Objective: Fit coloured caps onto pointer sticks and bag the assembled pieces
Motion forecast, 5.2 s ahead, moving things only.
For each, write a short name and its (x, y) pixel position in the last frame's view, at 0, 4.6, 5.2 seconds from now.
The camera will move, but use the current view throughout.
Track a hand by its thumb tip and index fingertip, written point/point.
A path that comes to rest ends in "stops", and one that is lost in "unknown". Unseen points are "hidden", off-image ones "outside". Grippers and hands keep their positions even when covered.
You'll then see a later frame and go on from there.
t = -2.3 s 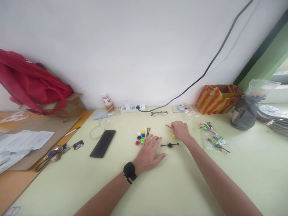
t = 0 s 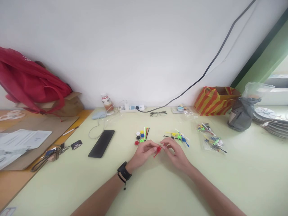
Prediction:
red pointer stick: (158, 151) (166, 145) (166, 145)
red round cap: (158, 149) (167, 144) (167, 144)
right hand: (164, 147)/(160, 145) (179, 119)/(177, 119) (180, 120)/(177, 119)

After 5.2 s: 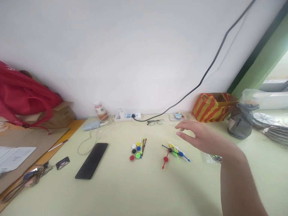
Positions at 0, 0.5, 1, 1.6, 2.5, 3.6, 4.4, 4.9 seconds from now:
small clear plastic bag: (173, 133) (172, 138) (170, 140) (176, 142) (168, 135) (156, 135) stops
right hand: (179, 134)/(176, 131) (177, 131)/(180, 130) (173, 124)/(174, 120) (185, 123)/(185, 117) (179, 122)/(177, 114) (163, 123)/(163, 122) (164, 135)/(160, 131) (167, 133)/(158, 133)

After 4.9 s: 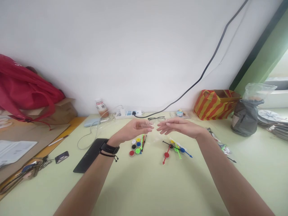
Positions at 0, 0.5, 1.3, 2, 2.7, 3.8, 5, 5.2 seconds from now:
yellow capped pointer: (173, 143) (173, 143) (173, 143) (173, 143) (178, 140) (168, 117) (164, 127) (152, 134)
small clear plastic bag: (156, 131) (156, 127) (156, 125) (157, 123) (156, 124) (159, 128) (158, 130) (156, 127)
left hand: (153, 129)/(155, 124) (149, 118)/(160, 119) (162, 133)/(158, 111) (152, 134)/(151, 114) (152, 136)/(153, 119) (155, 137)/(163, 122) (156, 137)/(164, 125) (154, 128)/(161, 123)
right hand: (167, 125)/(158, 126) (171, 138)/(154, 124) (167, 110)/(154, 123) (169, 118)/(168, 122) (178, 136)/(177, 136) (169, 115)/(172, 118) (167, 117)/(171, 122) (171, 114)/(172, 121)

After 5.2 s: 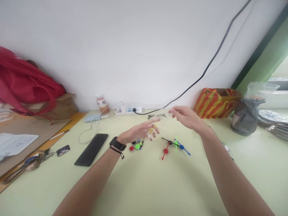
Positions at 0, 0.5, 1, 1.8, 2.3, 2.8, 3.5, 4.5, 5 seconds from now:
black capped pointer: (170, 142) (170, 143) (174, 119) (168, 117) (166, 124) (159, 128) (160, 133) (162, 136) (163, 136)
yellow capped pointer: (152, 130) (148, 129) (149, 137) (156, 136) (156, 136) (155, 132) (156, 136) (158, 137) (158, 138)
green capped pointer: (176, 143) (176, 143) (176, 143) (176, 143) (176, 143) (176, 143) (172, 119) (161, 125) (164, 125)
small clear plastic bag: (156, 124) (150, 125) (156, 133) (160, 128) (160, 129) (159, 127) (159, 130) stops
left hand: (154, 125)/(161, 121) (152, 122)/(152, 126) (157, 133)/(156, 128) (160, 142)/(161, 134) (160, 141)/(161, 131) (162, 138)/(160, 129) (161, 141)/(160, 134) (163, 143)/(162, 138) (163, 144)/(162, 137)
right hand: (171, 112)/(171, 119) (168, 143)/(165, 142) (177, 114)/(176, 113) (170, 111)/(169, 112) (168, 117)/(166, 114) (176, 131)/(175, 131) (180, 116)/(179, 114) (165, 121)/(162, 122) (168, 119)/(164, 121)

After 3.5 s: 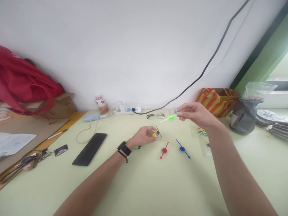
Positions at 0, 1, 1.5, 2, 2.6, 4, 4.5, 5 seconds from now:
green capped pointer: (171, 118) (160, 124) (162, 124) (161, 127) (164, 129) (156, 124) (155, 131) (152, 129)
left hand: (160, 141)/(159, 133) (162, 143)/(160, 137) (162, 143)/(161, 137) (161, 137)/(160, 133) (159, 138)/(162, 133) (160, 137)/(159, 134) (161, 134)/(159, 134) (162, 133)/(157, 132)
right hand: (179, 115)/(177, 113) (164, 120)/(160, 121) (166, 119)/(163, 120) (166, 117)/(165, 119) (172, 126)/(170, 127) (163, 119)/(158, 119) (159, 120)/(161, 125) (173, 149)/(168, 147)

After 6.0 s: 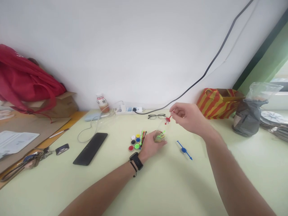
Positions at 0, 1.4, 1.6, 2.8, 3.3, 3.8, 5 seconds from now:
red pointer stick: (168, 119) (163, 133) (164, 134) (167, 130) (167, 148) (163, 153) (157, 159)
red round cap: (168, 119) (163, 135) (164, 135) (167, 130) (167, 149) (163, 153) (157, 159)
black capped pointer: (162, 138) (164, 140) (165, 139) (170, 133) (171, 161) (165, 156) (161, 166)
yellow capped pointer: (159, 139) (161, 140) (161, 140) (164, 133) (164, 158) (160, 156) (153, 167)
green capped pointer: (160, 137) (160, 138) (161, 138) (167, 133) (168, 157) (162, 154) (158, 165)
blue capped pointer: (184, 150) (178, 112) (167, 121) (172, 130) (167, 155) (166, 154) (166, 168)
small clear plastic bag: (161, 133) (162, 133) (162, 133) (167, 128) (168, 151) (163, 154) (158, 161)
left hand: (167, 142)/(164, 136) (170, 142)/(166, 137) (170, 141)/(168, 134) (160, 128)/(164, 123) (161, 142)/(163, 127) (166, 162)/(163, 150) (159, 152)/(157, 153)
right hand: (174, 116)/(172, 116) (183, 105)/(183, 105) (173, 112)/(171, 113) (171, 122)/(172, 126) (170, 136)/(174, 142) (166, 143)/(165, 144) (161, 149)/(160, 152)

